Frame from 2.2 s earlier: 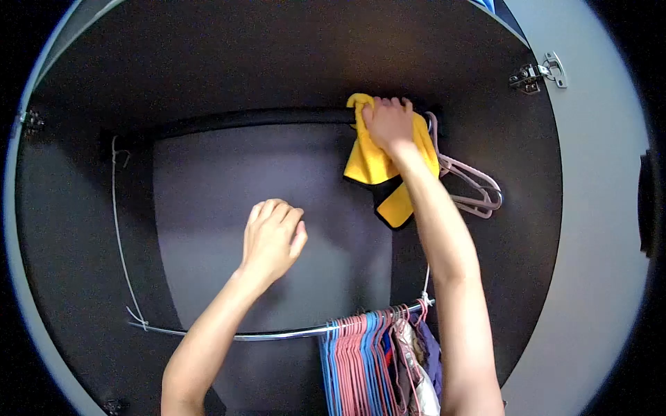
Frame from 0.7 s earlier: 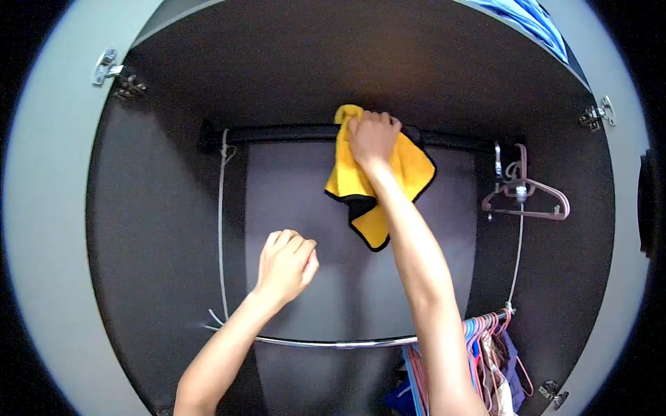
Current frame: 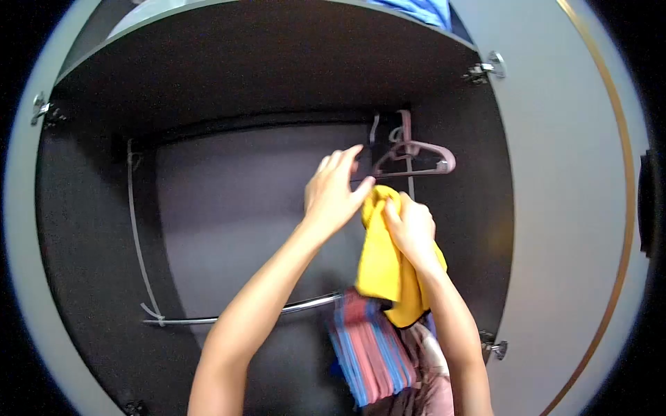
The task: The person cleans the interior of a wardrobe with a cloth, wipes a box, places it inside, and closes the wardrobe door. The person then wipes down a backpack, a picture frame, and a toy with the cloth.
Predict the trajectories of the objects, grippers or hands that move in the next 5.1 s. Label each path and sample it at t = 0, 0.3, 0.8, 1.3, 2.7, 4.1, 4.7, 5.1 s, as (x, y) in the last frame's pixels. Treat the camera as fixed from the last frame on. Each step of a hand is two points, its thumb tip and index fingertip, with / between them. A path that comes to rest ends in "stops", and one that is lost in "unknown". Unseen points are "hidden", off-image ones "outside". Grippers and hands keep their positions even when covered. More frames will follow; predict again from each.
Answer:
yellow cloth with black trim: (391, 255) (457, 246) (444, 222) (400, 153) (372, 317) (72, 210) (99, 267) (169, 269)
small bunch of pale pink and black hangers: (412, 156) (413, 155) (354, 158) (283, 166) (338, 156) stops
left hand: (368, 178)/(357, 151) (431, 174)/(449, 139) (404, 201)/(410, 177) (309, 230)/(314, 211) (278, 282)/(273, 246) (66, 246)/(64, 205) (98, 256)/(93, 237) (128, 233)/(126, 218)
right hand: (384, 196)/(393, 200) (459, 196)/(466, 205) (462, 165)/(462, 172) (402, 109)/(408, 109) (338, 239)/(325, 254) (64, 190)/(64, 153) (82, 262)/(91, 230) (173, 259)/(182, 231)

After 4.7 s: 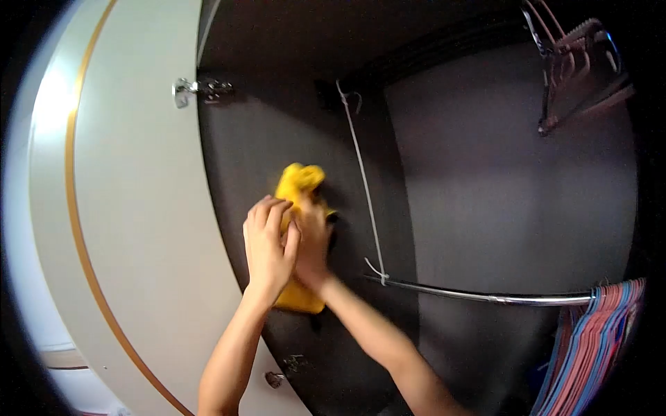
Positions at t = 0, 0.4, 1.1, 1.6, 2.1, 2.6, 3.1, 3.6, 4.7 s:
yellow cloth with black trim: (302, 229) (387, 231) (353, 141) (388, 161) (390, 235) (398, 288) (409, 286) (386, 232) (339, 324)
left hand: (291, 221)/(286, 203) (334, 194)/(331, 178) (332, 179)/(328, 149) unknown
right hand: (281, 225)/(294, 194) (394, 219)/(406, 187) (344, 103)/(340, 92) (387, 135)/(393, 122) (397, 219)/(404, 213) (403, 291)/(391, 273) (412, 279)/(419, 257) (379, 219)/(386, 198) (333, 332)/(333, 312)

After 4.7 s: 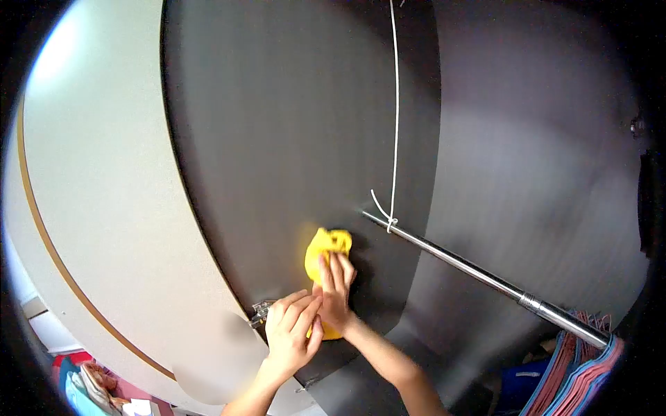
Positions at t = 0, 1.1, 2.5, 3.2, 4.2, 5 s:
yellow cloth with black trim: (325, 270) (343, 295) (294, 271) (389, 244) (325, 280) (309, 321)
left hand: (315, 316)/(318, 297) (265, 353)/(272, 341) (230, 363)/(232, 363) (311, 349)/(316, 329) (303, 349)/(305, 333) (264, 370)/(270, 362)
right hand: (315, 279)/(319, 254) (344, 282)/(365, 262) (292, 254)/(306, 228) (405, 210)/(421, 196) (318, 276)/(351, 258) (317, 303)/(345, 296)

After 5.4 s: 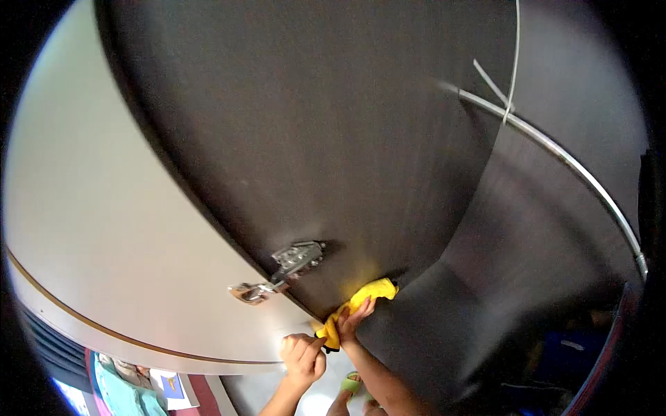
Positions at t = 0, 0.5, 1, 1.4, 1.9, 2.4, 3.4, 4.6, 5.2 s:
yellow cloth with black trim: (356, 305) (387, 275) (445, 199) (427, 236) (411, 273) (382, 315) (403, 283) (402, 290) (418, 291)
left hand: (317, 347)/(324, 337) (356, 326)/(356, 306) (364, 283)/(372, 266) (390, 272)/(394, 261) (406, 291)/(408, 284) (390, 324)/(392, 318) (391, 312)/(397, 301) (406, 312)/(411, 301) (409, 313)/(413, 305)
right hand: (344, 302)/(368, 291) (376, 266)/(397, 261) (446, 182)/(460, 168) (437, 220)/(446, 214) (424, 255)/(428, 253) (387, 300)/(388, 298) (417, 266)/(419, 265) (416, 272)/(420, 269) (422, 279)/(422, 277)

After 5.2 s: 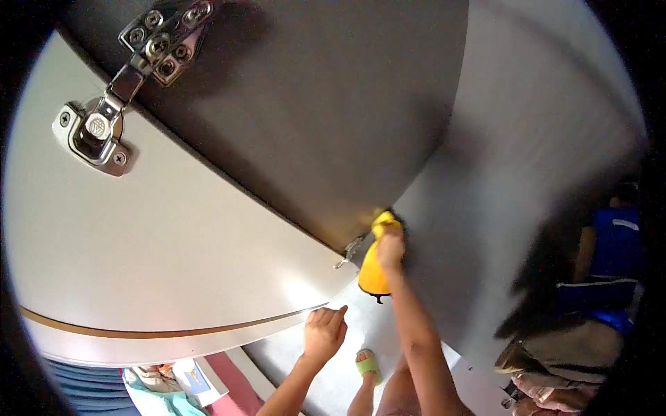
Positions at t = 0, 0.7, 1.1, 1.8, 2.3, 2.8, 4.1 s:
yellow cloth with black trim: (377, 258) (366, 272) (383, 255) (451, 189) (444, 201) (397, 283) (494, 388)
left hand: (342, 319)/(346, 307) (355, 320)/(359, 307) (355, 295)/(355, 281) (404, 268)/(399, 239) (416, 266)/(410, 243) (397, 318)/(398, 299) (497, 370)/(519, 342)
right hand: (381, 239)/(380, 235) (355, 259)/(351, 250) (389, 233)/(390, 227) (450, 167)/(459, 150) (437, 177)/(430, 162) (385, 276)/(370, 265) (502, 381)/(513, 366)

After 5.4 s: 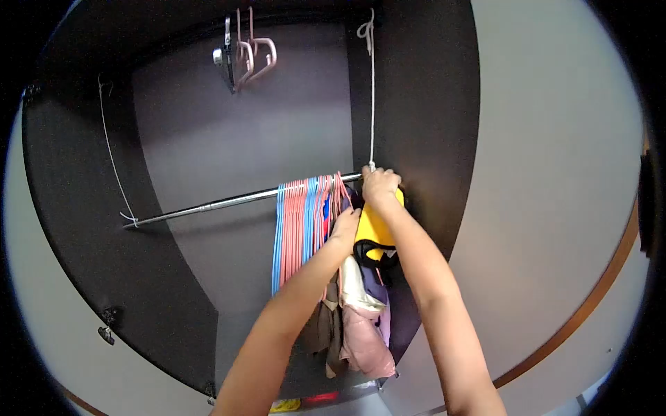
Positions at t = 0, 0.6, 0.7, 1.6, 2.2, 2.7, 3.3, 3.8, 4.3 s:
yellow cloth with black trim: (377, 227) (386, 212) (390, 212) (375, 259) (346, 342) (339, 324) (352, 317) (384, 362) (347, 379)
bunch of pink and blue hangers: (300, 229) (192, 250) (187, 249) (158, 267) (123, 216) stops
bunch of jackets on hangers: (354, 296) (269, 299) (256, 300) (238, 309) (203, 327) stops
left hand: (361, 230)/(363, 220) (263, 243)/(258, 241) (259, 243)/(254, 242) (261, 237)/(254, 237) (333, 345)/(330, 343) (330, 328)/(324, 321) (331, 331)/(325, 323) (356, 364)/(356, 354) (334, 380)/(332, 377)
right hand: (371, 180)/(369, 169) (378, 167)/(378, 161) (383, 168)/(382, 163) (369, 236)/(373, 223) (346, 344)/(340, 333) (329, 320)/(331, 310) (349, 307)/(353, 298) (387, 354)/(395, 343) (345, 374)/(347, 367)

